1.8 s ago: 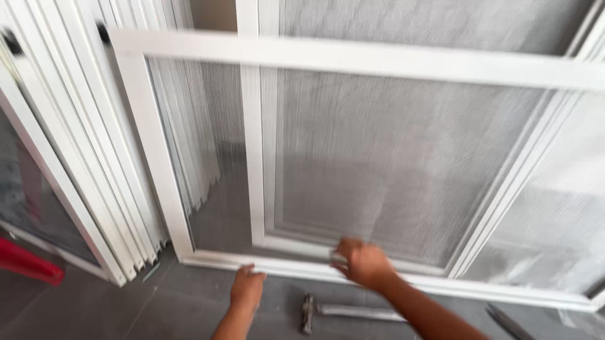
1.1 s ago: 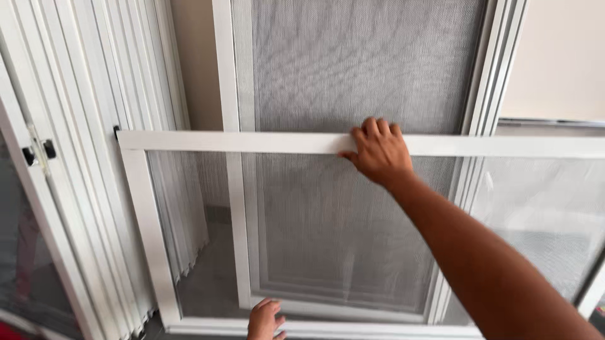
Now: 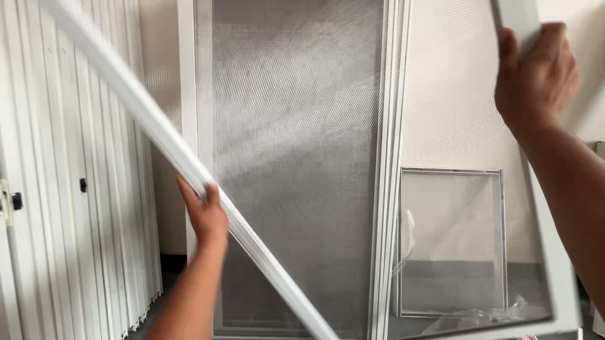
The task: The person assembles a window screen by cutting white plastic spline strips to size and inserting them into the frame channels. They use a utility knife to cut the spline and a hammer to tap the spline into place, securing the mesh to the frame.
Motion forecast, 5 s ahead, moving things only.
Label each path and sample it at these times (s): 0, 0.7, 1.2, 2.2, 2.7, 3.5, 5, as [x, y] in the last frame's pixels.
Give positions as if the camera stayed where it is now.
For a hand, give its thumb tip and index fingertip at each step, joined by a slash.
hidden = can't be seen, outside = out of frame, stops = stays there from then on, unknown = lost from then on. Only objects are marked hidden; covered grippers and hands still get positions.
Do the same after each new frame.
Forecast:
white-framed mesh window screen: [364, 142] [311, 191] [307, 216] [308, 261] stops
left hand: [214, 185]/[177, 175] [195, 144]/[180, 128] [203, 179]/[194, 162] outside outside outside outside
right hand: [507, 44]/[537, 36] [453, 140]/[463, 152] [418, 176]/[434, 173] outside/[340, 328] outside outside outside

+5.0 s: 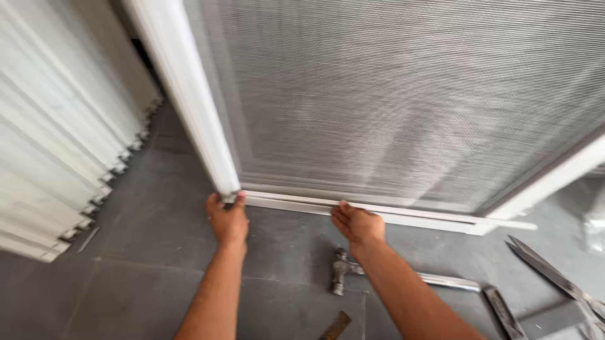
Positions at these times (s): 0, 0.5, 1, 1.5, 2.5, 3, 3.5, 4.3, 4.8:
white plastic spline strip: [383, 210] [366, 210] [373, 213] [373, 218] [369, 218] [375, 220] [376, 219] [366, 221] [295, 283]
rusty flat cutting blade: [335, 327] [335, 327] [335, 327] [396, 306] [537, 259] [512, 249] [510, 249] [522, 267] [491, 254]
left hand: [241, 195]/[217, 193] [239, 195]/[218, 195] [394, 226]/[396, 213] [424, 226]/[422, 225] [421, 233]/[424, 225] [433, 230]/[426, 224] [435, 230]/[427, 225] [425, 231]/[420, 225] [402, 275]/[399, 264]
right hand: [340, 203]/[340, 204] [374, 207]/[364, 216] [387, 212]/[379, 219] [360, 223]/[355, 224] [510, 265]/[512, 260] [489, 264]/[487, 260] [481, 259]/[482, 264] [490, 269]/[488, 269] [459, 256]/[448, 247]

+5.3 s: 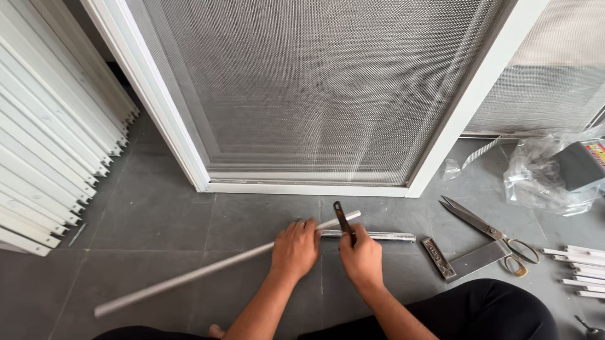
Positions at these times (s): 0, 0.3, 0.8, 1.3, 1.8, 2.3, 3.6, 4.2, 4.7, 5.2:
white plastic spline strip: [229, 262] [219, 268] [206, 262] [206, 258] [201, 262] [208, 266] [208, 271] [213, 264] [217, 264] [212, 270]
rusty flat cutting blade: [344, 223] [330, 231] [329, 232] [331, 232] [325, 225] [330, 237] [328, 232] [330, 236] [324, 225] [326, 231]
right hand: [346, 231]/[347, 230] [333, 243]/[336, 243] [332, 246]/[337, 247] [335, 249]/[341, 252] [336, 247]/[338, 248] [336, 253]/[339, 252] [336, 252]/[339, 241] stops

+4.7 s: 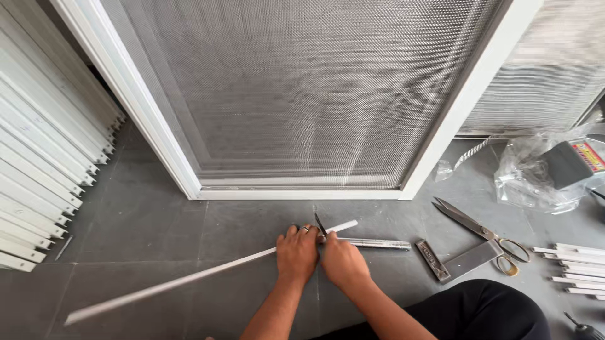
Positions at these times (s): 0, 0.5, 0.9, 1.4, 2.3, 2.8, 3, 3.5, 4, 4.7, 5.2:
white plastic spline strip: [214, 270] [209, 277] [204, 275] [215, 277] [190, 298] [200, 295] [203, 287] [198, 306] [193, 309] [205, 296] [203, 299]
rusty flat cutting blade: [321, 227] [324, 233] [321, 224] [325, 232] [318, 224] [324, 243] [313, 252] [310, 256] [311, 257] [311, 254] [316, 260]
left hand: [313, 238]/[313, 235] [314, 236]/[314, 233] [313, 239]/[315, 236] [315, 240]/[316, 237] [299, 262]/[290, 254] [299, 260]/[292, 252] [299, 262]/[293, 253] [306, 266]/[296, 265] stops
right hand: [334, 256]/[337, 246] [335, 253]/[337, 246] [335, 250]/[338, 242] [331, 250]/[336, 250] [324, 241]/[308, 241] [330, 254]/[328, 252] [319, 266]/[325, 261] [320, 276]/[324, 273] [325, 282]/[327, 275] [324, 278]/[326, 268] [329, 285]/[331, 282]

